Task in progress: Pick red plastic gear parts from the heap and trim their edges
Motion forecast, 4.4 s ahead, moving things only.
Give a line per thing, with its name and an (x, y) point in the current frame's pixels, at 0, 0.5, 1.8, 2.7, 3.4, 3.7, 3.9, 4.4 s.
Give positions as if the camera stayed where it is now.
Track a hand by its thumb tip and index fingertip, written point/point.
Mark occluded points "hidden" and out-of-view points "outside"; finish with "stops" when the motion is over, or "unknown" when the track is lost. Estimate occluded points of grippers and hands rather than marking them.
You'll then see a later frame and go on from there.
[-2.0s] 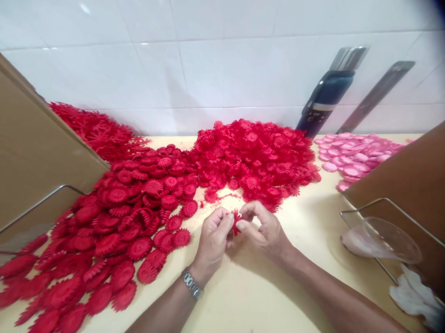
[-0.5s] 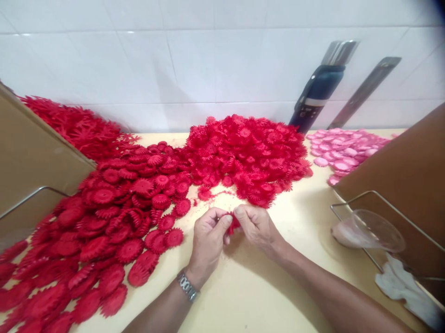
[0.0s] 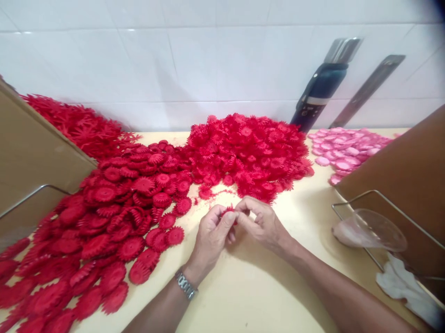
left hand: (234, 212)/(231, 223) (236, 219)/(231, 224) (228, 210)/(229, 228) (232, 214)/(235, 224) (227, 208)/(223, 217) (228, 209)/(221, 228) (226, 211)/(225, 231) (229, 212)/(229, 225)
right hand: (236, 213)/(239, 220) (269, 180)/(267, 178) (233, 219)/(237, 224) (236, 211)/(238, 216) (237, 208)/(239, 219) (232, 218)/(236, 223) (229, 224)/(235, 227) (244, 204)/(248, 213)

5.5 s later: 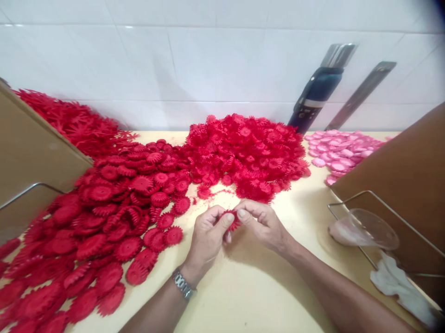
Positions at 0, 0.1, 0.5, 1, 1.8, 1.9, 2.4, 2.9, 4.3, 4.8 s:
red gear-shaped piece: (233, 220) (230, 220) (226, 225) (221, 218) (222, 219) (222, 218) (228, 210) (234, 209) (210, 211) (223, 212)
left hand: (234, 213)/(228, 225) (230, 212)/(224, 225) (227, 211)/(221, 229) (229, 215)/(228, 220) (223, 213)/(222, 212) (223, 212)/(222, 210) (226, 212)/(229, 207) (231, 214)/(233, 206) (209, 200)/(211, 214) (218, 206)/(223, 213)
right hand: (237, 213)/(236, 223) (238, 211)/(234, 220) (239, 210)/(237, 220) (240, 209)/(237, 217) (230, 222)/(227, 230) (230, 221)/(226, 228) (231, 215)/(229, 217) (236, 213)/(237, 220) (256, 176)/(262, 183) (224, 207)/(226, 213)

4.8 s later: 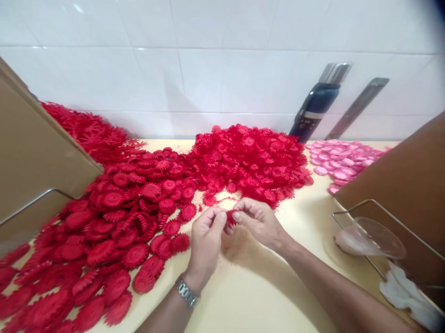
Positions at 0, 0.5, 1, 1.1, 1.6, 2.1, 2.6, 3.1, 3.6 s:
red gear-shaped piece: (231, 218) (231, 217) (221, 220) (224, 224) (228, 215) (225, 216) (218, 218) (215, 218) (229, 222)
left hand: (226, 212)/(230, 220) (231, 214)/(234, 213) (220, 209)/(216, 226) (223, 211)/(218, 228) (221, 212)/(221, 227) (224, 212)/(224, 210) (223, 211)/(221, 211) (222, 211)/(222, 212) (230, 214)/(225, 224)
right hand: (232, 214)/(233, 220) (234, 214)/(234, 213) (237, 213)/(236, 221) (231, 220)/(234, 226) (242, 204)/(246, 214) (235, 208)/(233, 215) (233, 209)/(234, 217) (232, 213)/(241, 221) (226, 226)/(237, 228)

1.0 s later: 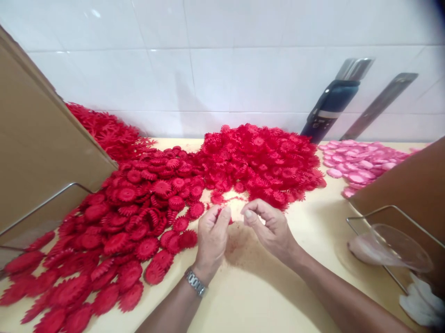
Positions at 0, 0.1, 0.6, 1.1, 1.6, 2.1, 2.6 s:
left hand: (228, 208)/(224, 225) (232, 210)/(226, 227) (229, 211)/(230, 226) (233, 211)/(233, 209) (231, 210)/(230, 210) (230, 210)/(230, 211) (239, 213)/(233, 223)
right hand: (246, 213)/(244, 220) (240, 219)/(242, 225) (251, 204)/(254, 214) (244, 208)/(241, 215) (242, 208)/(242, 217) (241, 212)/(250, 221) (235, 226)/(245, 227)

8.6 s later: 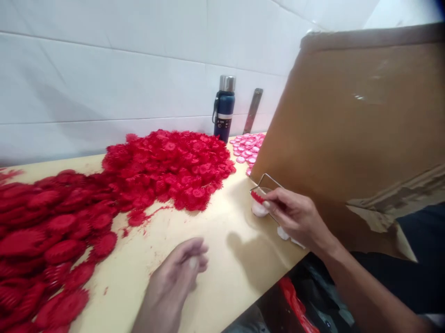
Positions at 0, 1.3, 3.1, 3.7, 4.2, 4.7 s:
right hand: (264, 203)/(262, 206) (102, 225)/(102, 201) (108, 205)/(119, 187) (102, 226)/(107, 195) (108, 215)/(115, 188) (116, 208)/(117, 184)

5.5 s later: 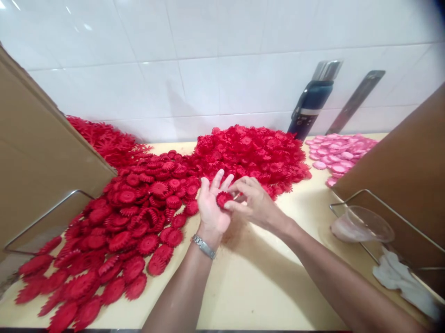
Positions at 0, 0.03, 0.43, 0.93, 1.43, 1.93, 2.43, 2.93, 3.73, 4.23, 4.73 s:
red gear-shaped piece: (223, 200) (224, 201) (229, 204) (224, 219) (228, 223) (227, 221) (220, 220) (224, 218) (225, 217) (225, 222) (228, 214)
left hand: (206, 177)/(225, 171) (208, 177)/(226, 171) (238, 202)/(239, 193) (233, 210)/(232, 213) (228, 205)/(232, 227) (234, 211)/(233, 216) (221, 203)/(230, 215) (231, 208)/(229, 218) (234, 211)/(231, 218) (226, 203)/(230, 218) (238, 213)/(236, 214)
right hand: (227, 199)/(227, 194) (227, 204)/(228, 197) (235, 201)/(234, 205) (235, 203)/(233, 209) (232, 208)/(234, 214) (249, 180)/(245, 178) (242, 187)/(240, 188) (238, 195)/(238, 200) (247, 186)/(242, 187) (228, 212)/(231, 214) (237, 208)/(235, 214)

